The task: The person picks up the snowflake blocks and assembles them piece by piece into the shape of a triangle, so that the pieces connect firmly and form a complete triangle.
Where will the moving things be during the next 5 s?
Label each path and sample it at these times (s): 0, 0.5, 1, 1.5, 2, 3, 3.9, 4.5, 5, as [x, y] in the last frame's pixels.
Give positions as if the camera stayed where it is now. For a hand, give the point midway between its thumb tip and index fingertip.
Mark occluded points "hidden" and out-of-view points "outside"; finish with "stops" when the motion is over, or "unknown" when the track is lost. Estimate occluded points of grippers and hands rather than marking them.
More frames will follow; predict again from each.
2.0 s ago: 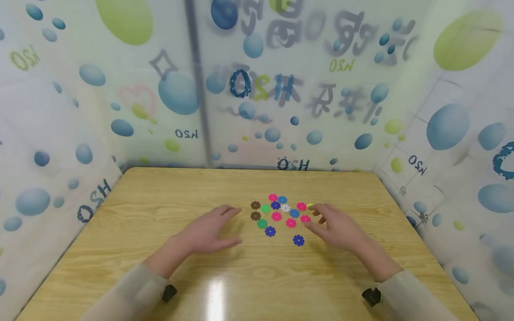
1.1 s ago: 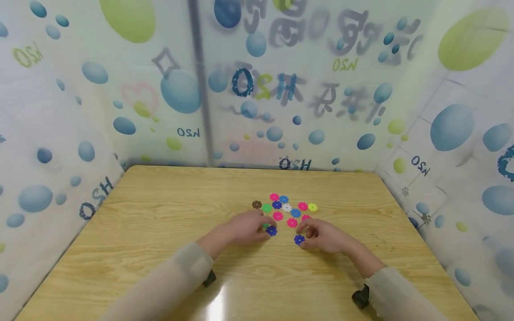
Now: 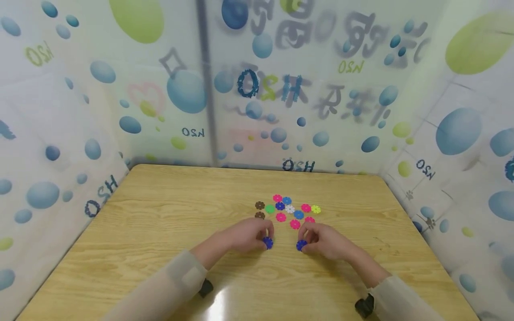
dark blue snowflake block: [268, 243] [267, 231] [267, 226] [269, 226] [268, 227] stops
dark blue snowflake block: [301, 245] [291, 233] [281, 227] [279, 227] [278, 227] stops
left hand: [265, 244] [264, 231] [264, 222] [267, 226] stops
right hand: [297, 245] [288, 233] [279, 229] [277, 229] [276, 229] [272, 229] [303, 225] [307, 228] [309, 229]

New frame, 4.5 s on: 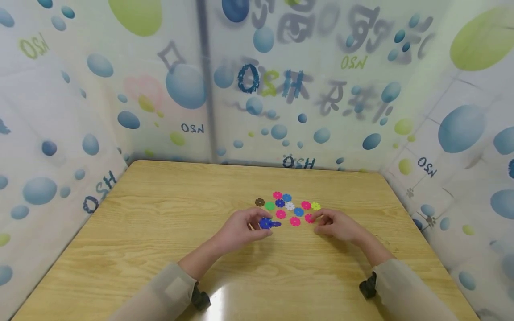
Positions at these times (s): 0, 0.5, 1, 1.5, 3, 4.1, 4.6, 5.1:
pink snowflake block: [310, 218] [312, 225] [312, 226] [312, 227] [284, 226] [280, 227] stops
right hand: [307, 226] [309, 227] [308, 227] [307, 227] [280, 222] [277, 226] stops

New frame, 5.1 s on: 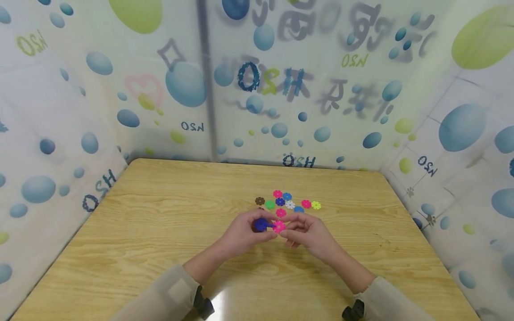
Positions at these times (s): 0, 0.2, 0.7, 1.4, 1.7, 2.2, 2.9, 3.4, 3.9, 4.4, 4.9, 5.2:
yellow snowflake block: [316, 205] [316, 205] [316, 205] [316, 205] [316, 205] [317, 205] [312, 217] [290, 223] stops
right hand: [276, 226] [278, 226] [302, 217] [312, 205] [311, 206] [313, 206] [309, 216] [287, 223] stops

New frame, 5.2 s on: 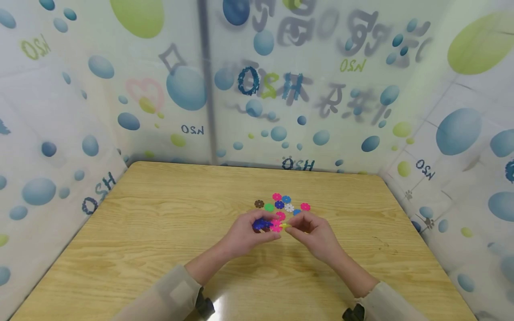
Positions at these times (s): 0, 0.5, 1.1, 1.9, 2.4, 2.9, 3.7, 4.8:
pink snowflake block: [294, 223] [294, 223] [294, 223] [296, 230] [298, 234] [295, 228] [291, 231] [291, 232]
right hand: [283, 228] [287, 227] [296, 222] [290, 230] [291, 234] [292, 226] [288, 228] [287, 228]

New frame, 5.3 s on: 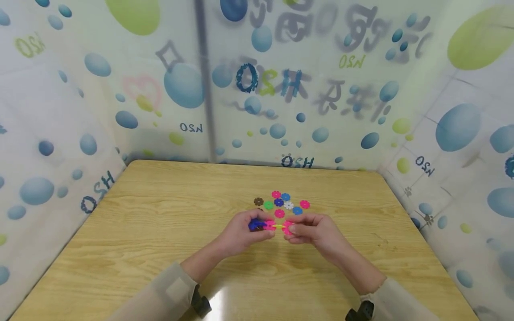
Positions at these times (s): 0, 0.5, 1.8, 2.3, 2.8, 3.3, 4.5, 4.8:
dark blue snowflake block: [255, 225] [256, 223] [266, 209] [266, 209] [266, 211] [268, 212] [269, 215] [273, 219]
dark blue snowflake block: [263, 224] [264, 224] [269, 218] [268, 218] [268, 219] [269, 221] [271, 225] [273, 228]
pink snowflake block: [269, 226] [271, 225] [273, 229] [271, 228] [270, 230] [270, 232] [272, 235] [273, 239]
yellow snowflake block: [279, 226] [280, 227] [276, 237] [274, 236] [272, 239] [271, 241] [272, 245] [274, 249]
pink snowflake block: [288, 229] [289, 232] [277, 247] [276, 247] [274, 249] [273, 251] [273, 256] [275, 259]
light blue snowflake block: [297, 210] [297, 210] [297, 210] [297, 210] [297, 210] [298, 210] [297, 221] [290, 220]
left hand: [270, 227] [271, 226] [267, 211] [265, 211] [266, 213] [267, 214] [269, 219] [273, 221]
right hand: [285, 224] [284, 228] [274, 244] [280, 238] [295, 217] [292, 211] [293, 219] [285, 219]

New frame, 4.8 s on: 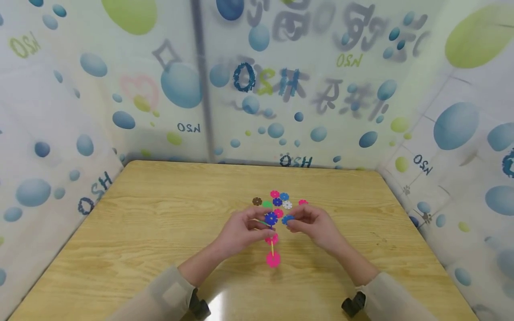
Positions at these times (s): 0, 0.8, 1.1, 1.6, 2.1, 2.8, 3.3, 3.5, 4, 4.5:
light blue snowflake block: [288, 220] [284, 219] [283, 219] [282, 219] [281, 217] stops
right hand: [283, 219] [280, 221] [280, 221] [279, 220] [278, 219] [279, 220] [285, 216] [294, 209] [304, 198] [299, 202]

